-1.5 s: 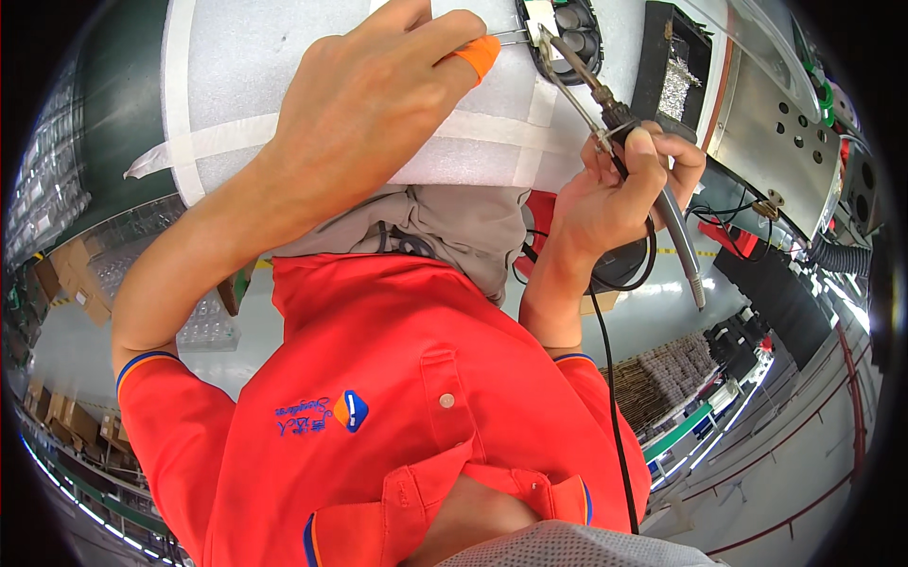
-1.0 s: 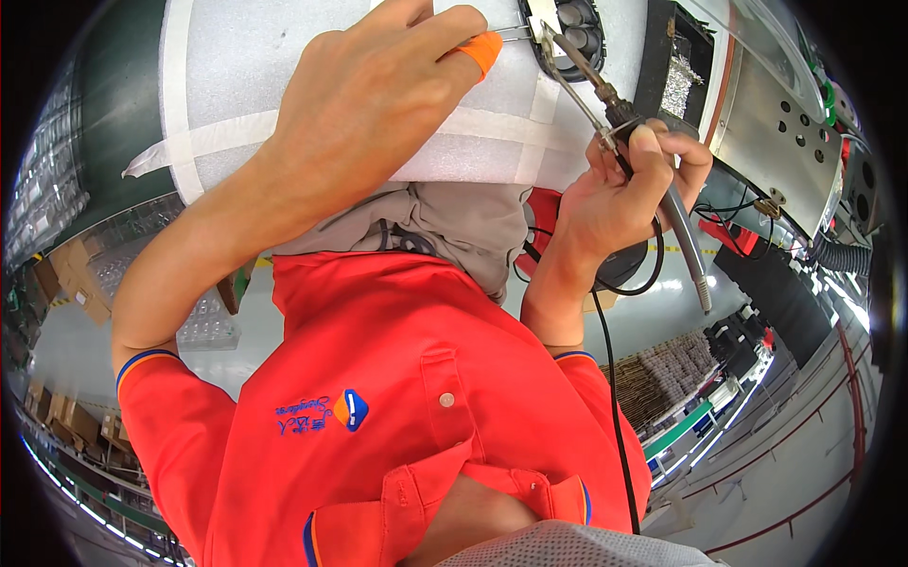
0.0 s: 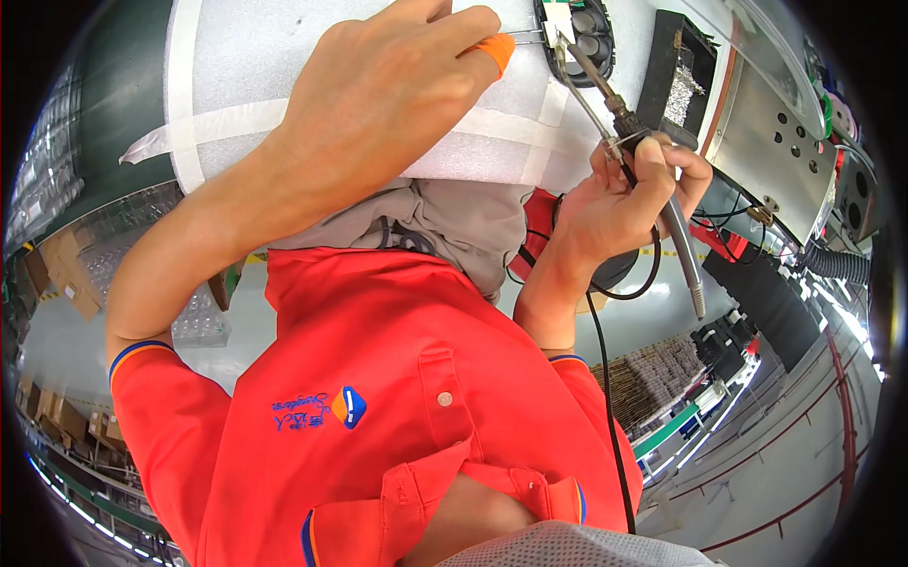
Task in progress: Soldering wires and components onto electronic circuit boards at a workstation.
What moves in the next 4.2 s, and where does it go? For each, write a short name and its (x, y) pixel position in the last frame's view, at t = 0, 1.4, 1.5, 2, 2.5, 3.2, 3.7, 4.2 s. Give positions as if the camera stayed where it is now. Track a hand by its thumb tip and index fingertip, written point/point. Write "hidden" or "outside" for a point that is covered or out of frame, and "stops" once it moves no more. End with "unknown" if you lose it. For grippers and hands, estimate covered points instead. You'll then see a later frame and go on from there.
soldering iron with solder feed tube: (643, 147) (702, 179) (704, 174) (705, 180) (705, 173) (687, 168) (691, 183) (672, 202)
metal tweezers: (514, 38) outside outside outside stops
black oval housing with circuit board: (576, 34) (576, 34) (576, 34) (594, 65) (584, 72) hidden hidden hidden
left hand: (489, 71)/(500, 45) (364, 7)/outside outside (536, 51)/(613, 44) (552, 91)/(576, 57) unknown
right hand: (649, 143)/(665, 154) (718, 188)/(714, 196) (721, 187)/(714, 194) (718, 189)/(710, 194) (715, 184)/(709, 187) (702, 176)/(693, 182) (705, 191)/(692, 195) (684, 205)/(674, 210)

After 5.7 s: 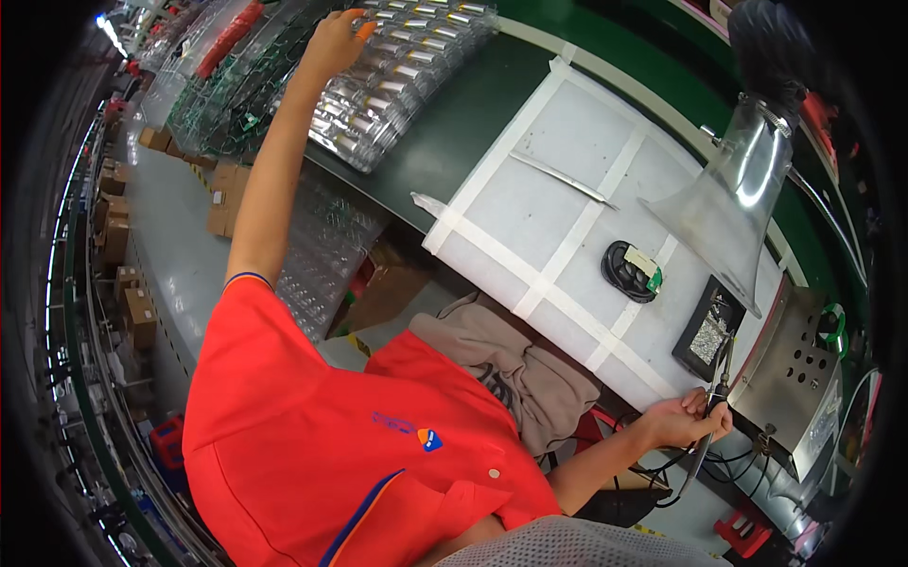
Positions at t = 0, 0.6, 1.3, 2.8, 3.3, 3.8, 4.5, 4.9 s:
soldering iron with solder feed tube: (717, 400) (705, 415) (690, 433) (674, 372) stops
left hand: (379, 24)/(370, 12) (365, 12)/(361, 6) (541, 189)/(546, 185) (662, 298)/(673, 287) (656, 279)/(657, 272) (661, 280)/(665, 269) (655, 278)/(653, 270) (650, 282)/(647, 275)
right hand: (729, 409)/(718, 411) (714, 424)/(713, 424) (696, 456)/(698, 429) (676, 376)/(689, 378) (677, 366)/(685, 368) (675, 367)/(686, 368) (676, 367)/(686, 368) (676, 373)/(689, 375)

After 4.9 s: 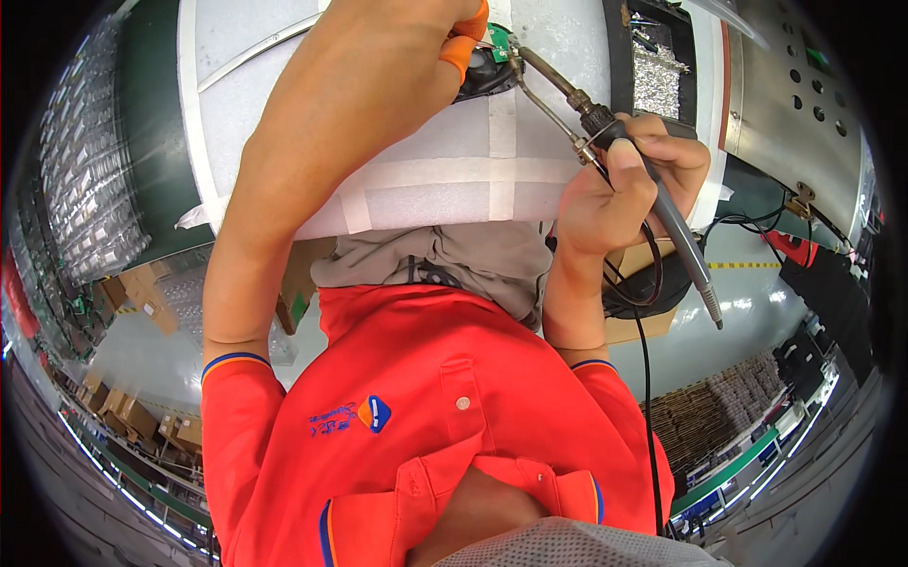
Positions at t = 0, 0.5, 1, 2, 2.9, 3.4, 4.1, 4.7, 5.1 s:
soldering iron with solder feed tube: (613, 139) (635, 149) (614, 131) (632, 161) (652, 136) (642, 136) (594, 144) (590, 124) (592, 123)
black oval housing with circuit board: (482, 65) (318, 38) hidden hidden hidden hidden hidden hidden hidden
small silver battery with yellow tape: hidden hidden hidden hidden hidden (204, 56) (410, 38) stops
left hand: (474, 41)/(466, 34) (286, 15)/(281, 14) unknown
right hand: (627, 151)/(652, 141) (643, 151)/(656, 158) (621, 140)/(640, 142) (623, 163)/(644, 163) (672, 145)/(678, 146) (650, 146)/(671, 145) (607, 153)/(630, 141) (601, 130)/(624, 121) (605, 133)/(626, 122)

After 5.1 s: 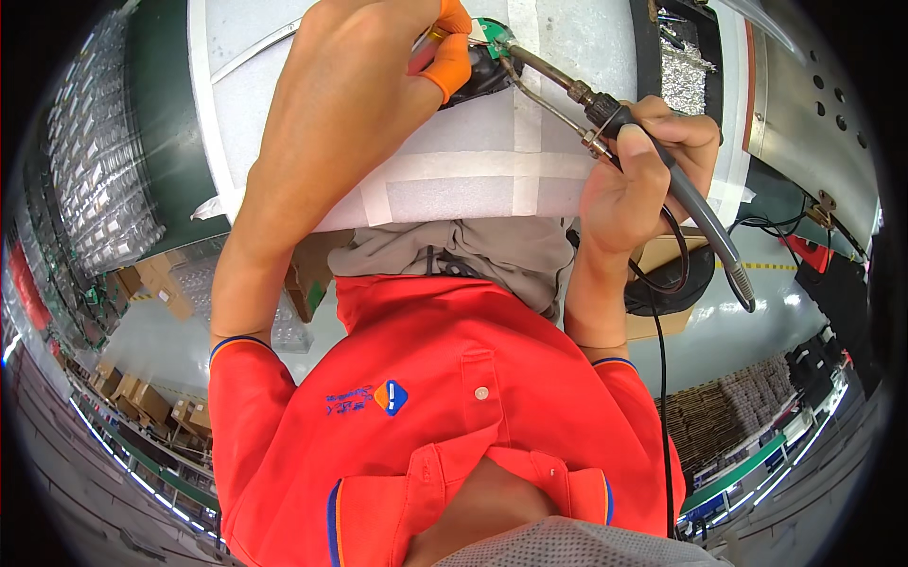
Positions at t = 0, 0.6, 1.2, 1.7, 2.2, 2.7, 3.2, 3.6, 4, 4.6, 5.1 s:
soldering iron with solder feed tube: (619, 125) (624, 129) (651, 131) (653, 104) (659, 114) (658, 119) (643, 107) (655, 131) (659, 118) (678, 144) (690, 149)
black oval housing with circuit board: (480, 64) (480, 64) (341, 14) hidden hidden hidden hidden hidden hidden hidden hidden
black oval housing with circuit board: hidden hidden hidden hidden hidden hidden hidden hidden hidden (316, 137) (469, 114)
left hand: (455, 43)/(452, 33) (471, 49)/(467, 34) (230, 19)/(223, 25) unknown
right hand: (632, 136)/(653, 126) (634, 140)/(659, 133) (671, 134)/(672, 137) (681, 116)/(677, 120) (680, 115)/(675, 130) (687, 119)/(682, 133) (671, 118)/(672, 125) (676, 134)/(678, 145) (682, 118)/(680, 126) (699, 148)/(704, 150) (709, 155)/(709, 155)

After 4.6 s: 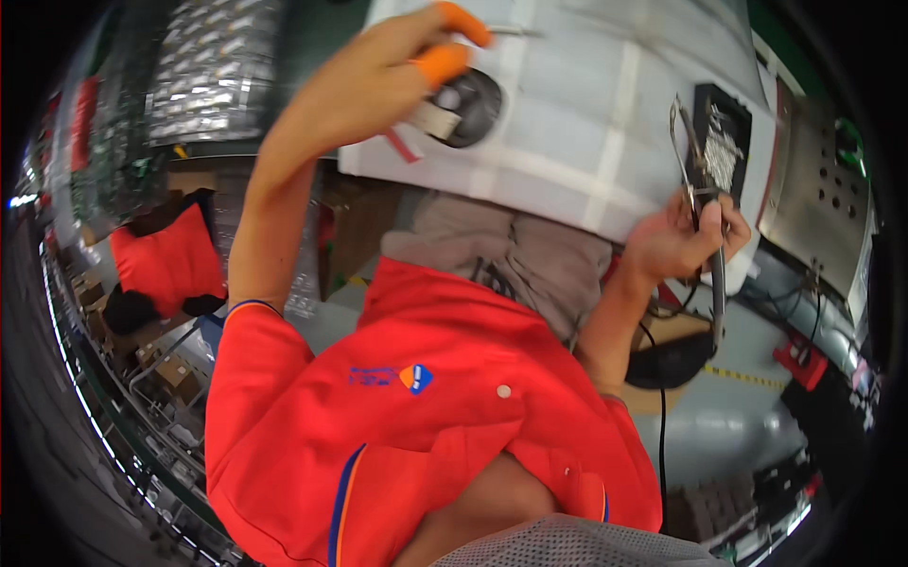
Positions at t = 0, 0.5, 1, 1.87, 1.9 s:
soldering iron with solder feed tube: (707, 201) (715, 204) (701, 173) stops
metal tweezers: (499, 30) (499, 30) (499, 30) (484, 29) (479, 29)
black oval housing with circuit board: (458, 108) (576, 136) (614, 112) stops
left hand: (465, 55)/(467, 48) (566, 146)/(611, 104) (608, 122)/(610, 92) (502, 43)/(510, 23) (493, 42)/(500, 22)
right hand: (721, 205)/(724, 209) (727, 209)/(727, 211) (691, 175)/(705, 154) (707, 189)/(715, 169) (706, 187)/(713, 168)

